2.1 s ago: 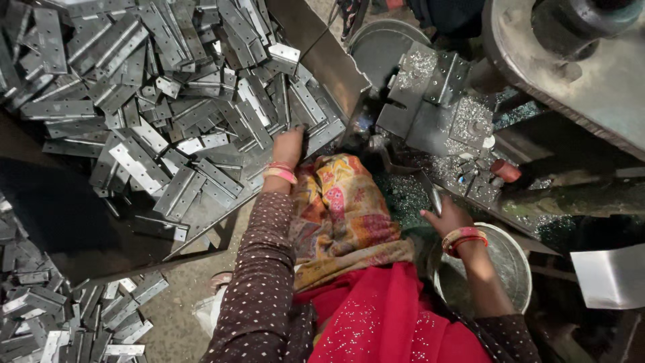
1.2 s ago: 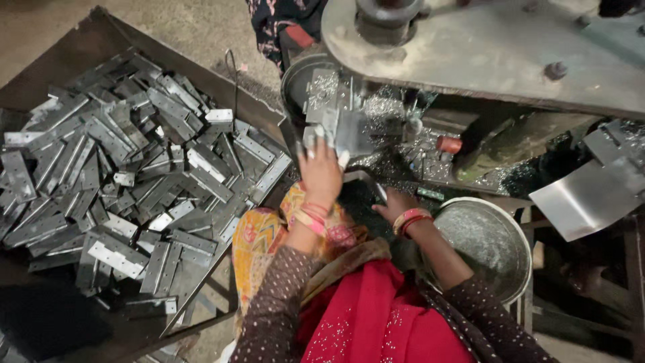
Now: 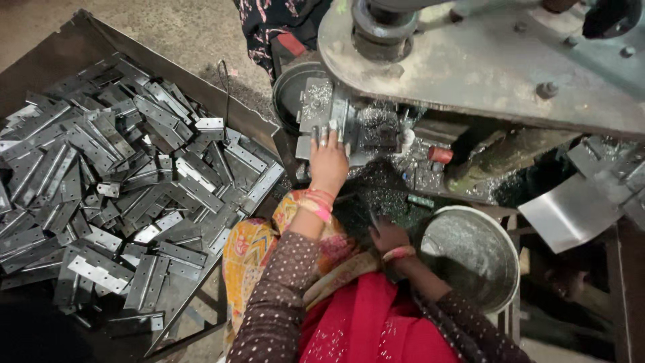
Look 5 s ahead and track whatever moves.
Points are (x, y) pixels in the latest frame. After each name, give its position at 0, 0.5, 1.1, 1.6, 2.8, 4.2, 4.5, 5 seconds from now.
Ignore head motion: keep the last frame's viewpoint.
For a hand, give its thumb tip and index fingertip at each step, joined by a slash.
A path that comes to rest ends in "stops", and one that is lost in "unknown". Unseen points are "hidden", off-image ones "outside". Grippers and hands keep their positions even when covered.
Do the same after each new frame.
bent metal lever handle: (369, 212) (370, 206) (368, 209) (366, 194) (365, 191) (369, 206) (368, 213) (369, 205)
steel hinge: (338, 119) (339, 112) (337, 109) (339, 124) (334, 150) (339, 131) (343, 120) (341, 113)
left hand: (349, 146)/(338, 139) (352, 143)/(344, 139) (342, 134)/(337, 131) (344, 156)/(346, 146) (341, 177)/(326, 162) (343, 157)/(336, 153) (350, 148)/(340, 142) (354, 145)/(345, 143)
right hand: (369, 225)/(376, 212) (367, 225)/(379, 215) (368, 225)/(380, 218) (374, 203)/(390, 187) (376, 198)/(394, 179) (366, 229)/(380, 216) (368, 223)/(376, 210) (368, 226)/(381, 216)

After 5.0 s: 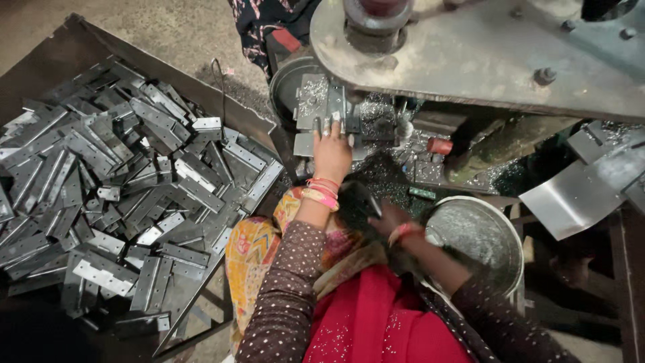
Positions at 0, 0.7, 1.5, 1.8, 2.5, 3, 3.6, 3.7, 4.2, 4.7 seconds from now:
bent metal lever handle: (370, 200) (371, 208) (392, 190) (394, 194) (375, 190) (364, 188) (369, 196) (370, 207) (367, 192) (370, 192)
steel hinge: hidden hidden (202, 190) (199, 191) (258, 143) (320, 138) (335, 126) (335, 125) (334, 116) (335, 111)
left hand: (352, 139)/(343, 138) (348, 130)/(340, 127) (219, 190)/(208, 189) (213, 193)/(206, 191) (263, 164)/(242, 142) (325, 167)/(310, 142) (345, 151)/(336, 147) (344, 154)/(336, 148) (346, 141)/(337, 141) (346, 147)/(338, 144)
right hand: (370, 221)/(382, 210) (369, 220)/(375, 207) (397, 215)/(414, 203) (396, 219)/(412, 207) (374, 214)/(389, 200) (369, 214)/(381, 200) (369, 217)/(381, 204) (369, 222)/(380, 213) (368, 216)/(379, 201) (365, 218)/(374, 199)

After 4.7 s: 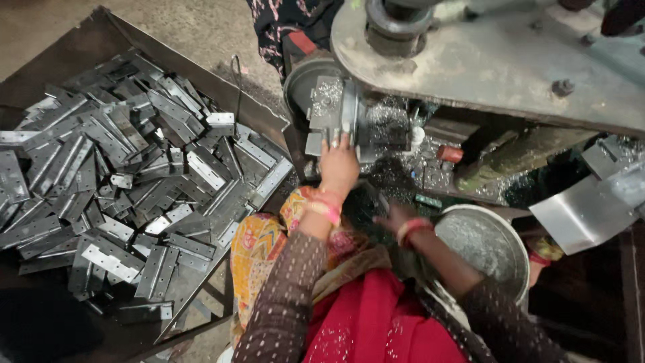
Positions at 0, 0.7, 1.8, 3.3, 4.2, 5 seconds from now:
bent metal lever handle: (377, 196) (377, 199) (377, 194) (377, 200) (376, 210) (379, 203)
steel hinge: (348, 113) (346, 103) (370, 152) (348, 126) (350, 113) (349, 106)
left hand: (357, 149)/(348, 146) (356, 131)/(348, 132) (359, 162)/(358, 160) (351, 156)/(347, 151) (358, 141)/(352, 131) (356, 140)/(354, 136)
right hand: (371, 221)/(381, 203) (376, 221)/(388, 211) (389, 194)/(407, 181) (371, 222)/(388, 199) (373, 227)/(380, 213) (378, 223)/(392, 214)

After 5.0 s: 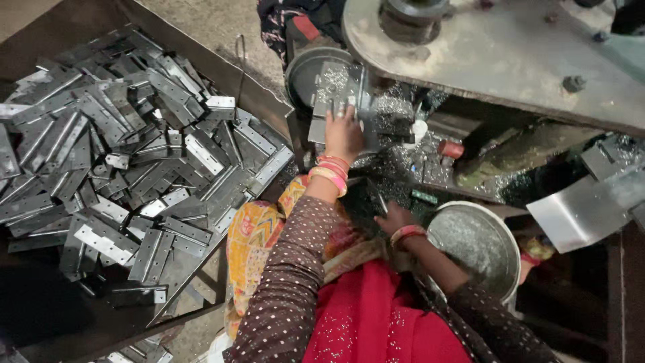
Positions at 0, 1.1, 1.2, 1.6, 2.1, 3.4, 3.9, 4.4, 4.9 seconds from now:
bent metal lever handle: (377, 196) (397, 190) (400, 191) (398, 192) (390, 186) (371, 186) (368, 190) (375, 189) (374, 198)
steel hinge: hidden (197, 178) (194, 181) (203, 182) (201, 187) (357, 130) (355, 125) (350, 116) (351, 116)
left hand: (358, 131)/(355, 127) (229, 173)/(206, 170) (218, 179)/(192, 178) (213, 183)/(196, 181) (218, 187)/(190, 194) (362, 165)/(364, 155) (352, 157)/(348, 148) (350, 145)/(347, 140) (352, 150)/(347, 145)
right hand: (375, 215)/(389, 207) (398, 214)/(412, 202) (399, 215)/(413, 202) (397, 215)/(413, 204) (390, 211)/(405, 189) (369, 208)/(383, 195) (368, 214)/(382, 207) (370, 210)/(384, 200) (370, 216)/(383, 205)

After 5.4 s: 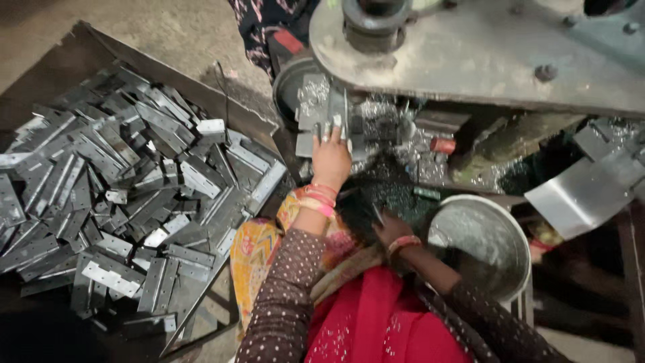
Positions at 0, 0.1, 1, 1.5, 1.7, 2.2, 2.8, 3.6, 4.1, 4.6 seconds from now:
bent metal lever handle: (374, 208) (374, 199) (370, 189) (369, 189) (370, 191) (369, 191) (373, 204) (373, 190) (375, 203) (376, 208)
steel hinge: (339, 115) (339, 109) (344, 131) (349, 143) (318, 139) (341, 139) (340, 127) (340, 121) (338, 120) (338, 111)
left hand: (348, 145)/(342, 143) (345, 145)/(340, 141) (348, 170)/(346, 161) (346, 152)/(341, 146) (342, 144)/(342, 136) (345, 167)/(337, 159) (348, 160)/(339, 149) (348, 147)/(339, 145) (347, 154)/(340, 151) (350, 149)/(345, 148)
right hand: (371, 222)/(381, 213) (373, 218)/(383, 207) (382, 190)/(399, 172) (383, 190)/(402, 174) (383, 191)/(401, 175) (383, 193)/(396, 177) (371, 221)/(383, 212) (372, 216)/(385, 202) (373, 221)/(385, 209) (371, 224)/(380, 212)

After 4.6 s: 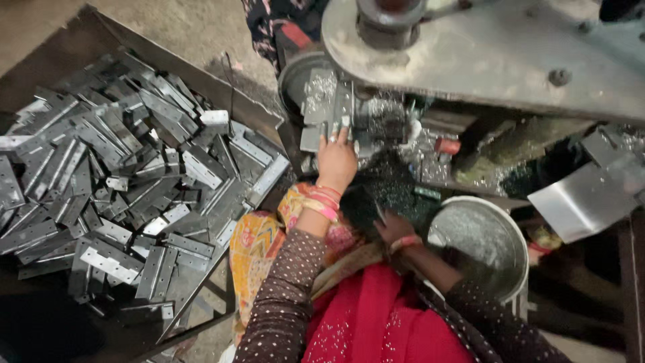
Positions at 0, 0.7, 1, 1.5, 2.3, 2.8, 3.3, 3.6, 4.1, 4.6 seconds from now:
bent metal lever handle: (377, 207) (378, 207) (397, 181) (404, 176) (384, 186) (374, 189) (375, 191) (377, 192) (377, 207) (377, 204)
steel hinge: hidden hidden hidden (192, 236) (252, 152) (331, 137) (344, 123) (345, 122) (344, 119) (346, 106)
left hand: (354, 146)/(349, 145) (354, 143)/(351, 137) (294, 189)/(292, 178) (209, 236)/(198, 233) (265, 179)/(256, 170) (341, 161)/(331, 149) (353, 150)/(343, 145) (353, 150)/(347, 143) (353, 147)/(348, 142) (356, 133)/(349, 131)
right hand: (371, 222)/(381, 211) (374, 220)/(379, 205) (395, 202)/(411, 188) (406, 199)/(422, 183) (382, 208)/(398, 198) (374, 212)/(388, 201) (375, 213)/(389, 201) (376, 213)/(391, 202) (374, 220)/(384, 211) (377, 216)/(388, 209)

